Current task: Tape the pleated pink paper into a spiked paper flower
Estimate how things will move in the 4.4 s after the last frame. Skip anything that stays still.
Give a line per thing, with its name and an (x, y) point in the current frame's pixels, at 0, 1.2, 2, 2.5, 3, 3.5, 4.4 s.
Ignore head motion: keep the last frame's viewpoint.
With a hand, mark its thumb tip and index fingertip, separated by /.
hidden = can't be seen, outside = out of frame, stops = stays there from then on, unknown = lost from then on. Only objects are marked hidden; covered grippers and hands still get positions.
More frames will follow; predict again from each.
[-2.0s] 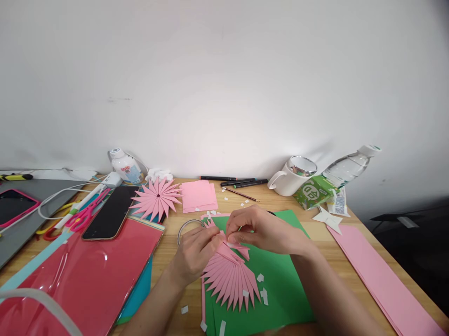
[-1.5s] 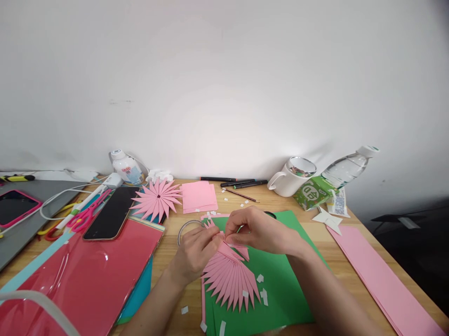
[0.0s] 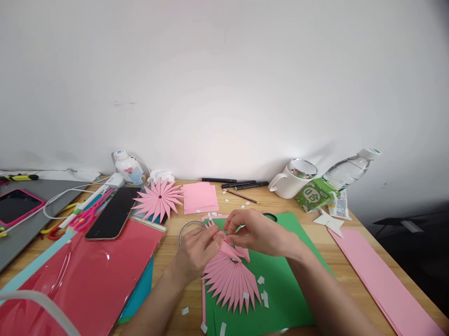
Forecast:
small cluster of folded pink paper petals: (220, 238) (219, 237) (211, 215) (208, 215) (207, 216) (204, 215) (203, 213)
left hand: (219, 241)/(225, 238) (216, 239)/(224, 236) (220, 223)/(217, 223) (216, 222)/(216, 219) (211, 217)/(207, 227) (208, 216)/(209, 219) (209, 218)/(208, 215)
right hand: (229, 238)/(235, 246) (236, 232)/(236, 240) (216, 216)/(218, 211) (213, 221)/(215, 203) (215, 223)/(213, 195) (211, 223)/(211, 209) (210, 223)/(210, 225)

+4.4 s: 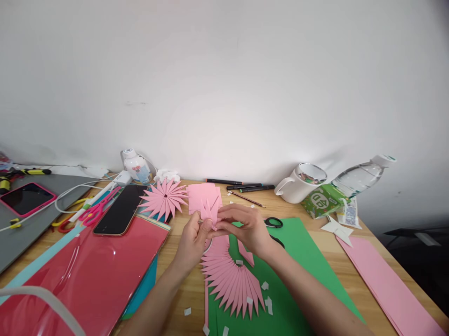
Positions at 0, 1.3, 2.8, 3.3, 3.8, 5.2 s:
small cluster of folded pink paper petals: (209, 214) (211, 214) (217, 218) stops
left hand: (215, 218)/(214, 215) (218, 220)/(213, 225) (221, 224)/(216, 232) (219, 224)/(212, 233) (217, 222)/(210, 233) (222, 225)/(218, 231)
right hand: (216, 224)/(216, 226) (215, 229)/(218, 226) (218, 239)/(221, 217) (223, 226)/(224, 218) (220, 231)/(223, 221) (220, 218)/(226, 208)

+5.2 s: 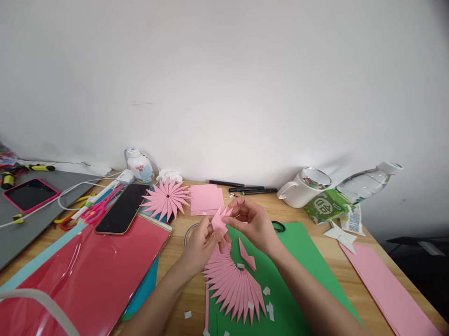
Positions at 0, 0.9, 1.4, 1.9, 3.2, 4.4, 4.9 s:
small cluster of folded pink paper petals: (220, 221) (220, 216) (222, 216) (225, 217) (221, 223) (209, 241) (193, 222)
black-handled scissors: (278, 229) (278, 229) (278, 229) (278, 229) (278, 229) (278, 229) (272, 237)
thin white tape roll: (192, 233) (192, 233) (192, 233) (192, 233) hidden (196, 227) (206, 215)
left hand: (225, 227)/(221, 233) (225, 223)/(226, 236) (224, 225)/(225, 237) (222, 227)/(222, 244) (227, 219)/(227, 230) (211, 251)/(212, 237) (208, 223)/(200, 201)
right hand: (224, 220)/(229, 210) (222, 233)/(225, 220) (218, 233)/(228, 228) (219, 228)/(223, 229) (231, 227)/(233, 205) (254, 221)/(241, 217) (287, 246)/(271, 229)

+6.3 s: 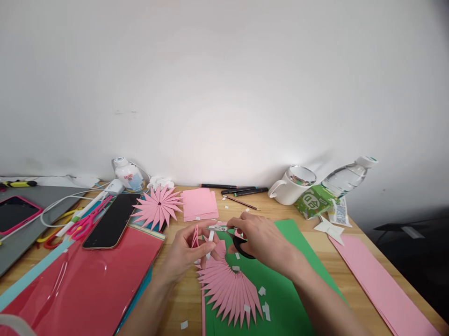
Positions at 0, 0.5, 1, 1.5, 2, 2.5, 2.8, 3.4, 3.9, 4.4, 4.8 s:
small cluster of folded pink paper petals: (196, 237) (197, 239) (199, 248) (192, 234) (191, 236) (188, 237) (184, 234) (188, 239) (189, 241) stops
black-handled scissors: (237, 237) (236, 239) (241, 232) (242, 221) (234, 220) (234, 217) (234, 214) (228, 231) stops
thin white tape roll: (210, 242) (211, 243) (216, 246) (211, 234) (217, 241) (219, 240) (212, 232) (207, 230) (206, 232) (206, 234) (207, 236)
left hand: (217, 242)/(216, 223) (217, 246)/(218, 228) (223, 265)/(224, 230) (213, 235)/(206, 215) (212, 242)/(200, 204) (209, 239)/(186, 198) (206, 232)/(178, 196) (209, 232)/(170, 198) (209, 232)/(169, 198) stops
right hand: (232, 247)/(229, 232) (231, 248)/(232, 239) (244, 234)/(242, 230) (238, 228)/(237, 214) (225, 228)/(222, 215) (222, 225)/(225, 212) (227, 224)/(226, 213) (233, 231)/(223, 222) (235, 229)/(227, 226) (236, 230)/(227, 225) (232, 230)/(225, 225)

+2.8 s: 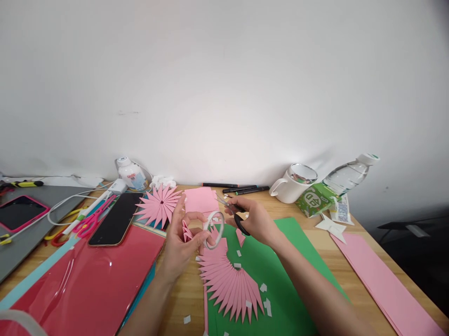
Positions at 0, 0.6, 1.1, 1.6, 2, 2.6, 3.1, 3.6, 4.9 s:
small cluster of folded pink paper petals: (187, 231) (190, 236) (191, 238) (193, 240) (193, 240) (194, 241) (192, 241) (191, 232) (194, 231)
black-handled scissors: (235, 212) (230, 228) (230, 228) (230, 227) (229, 227) (235, 227) (233, 227) (268, 221) (272, 222)
thin white tape roll: (214, 230) (209, 227) (207, 229) (208, 231) (208, 233) (210, 236) (208, 239) hidden (185, 232)
left hand: (208, 229)/(180, 194) (210, 229)/(172, 196) (210, 229)/(171, 196) (211, 230)/(174, 197) (213, 232)/(173, 198) (214, 235)/(177, 196) (210, 235)/(172, 195) (206, 226)/(175, 195) (204, 231)/(208, 207)
right hand: (228, 222)/(227, 211) (234, 228)/(224, 220) (237, 227)/(228, 224) (237, 227)/(228, 223) (234, 228)/(226, 223) (236, 229)/(233, 225) (233, 229)/(232, 225) (275, 223)/(262, 212) (220, 218)/(226, 225)

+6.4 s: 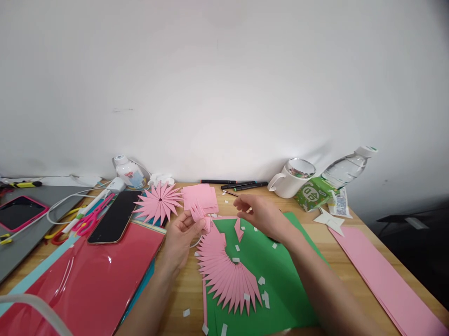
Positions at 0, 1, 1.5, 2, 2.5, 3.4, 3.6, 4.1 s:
small cluster of folded pink paper petals: (200, 217) (198, 223) (199, 229) (199, 229) (199, 229) (195, 227) stops
left hand: (208, 221)/(202, 212) (213, 222)/(217, 219) (215, 230)/(212, 238) (216, 230)/(215, 238) (219, 230)/(217, 236) (216, 226)/(212, 233) stops
right hand: (240, 215)/(234, 211) (216, 214)/(223, 194) (221, 219)/(224, 228) (223, 224)/(225, 233) (224, 227)/(226, 236) (214, 225)/(220, 225) (216, 220)/(217, 220) (215, 221)/(211, 229)

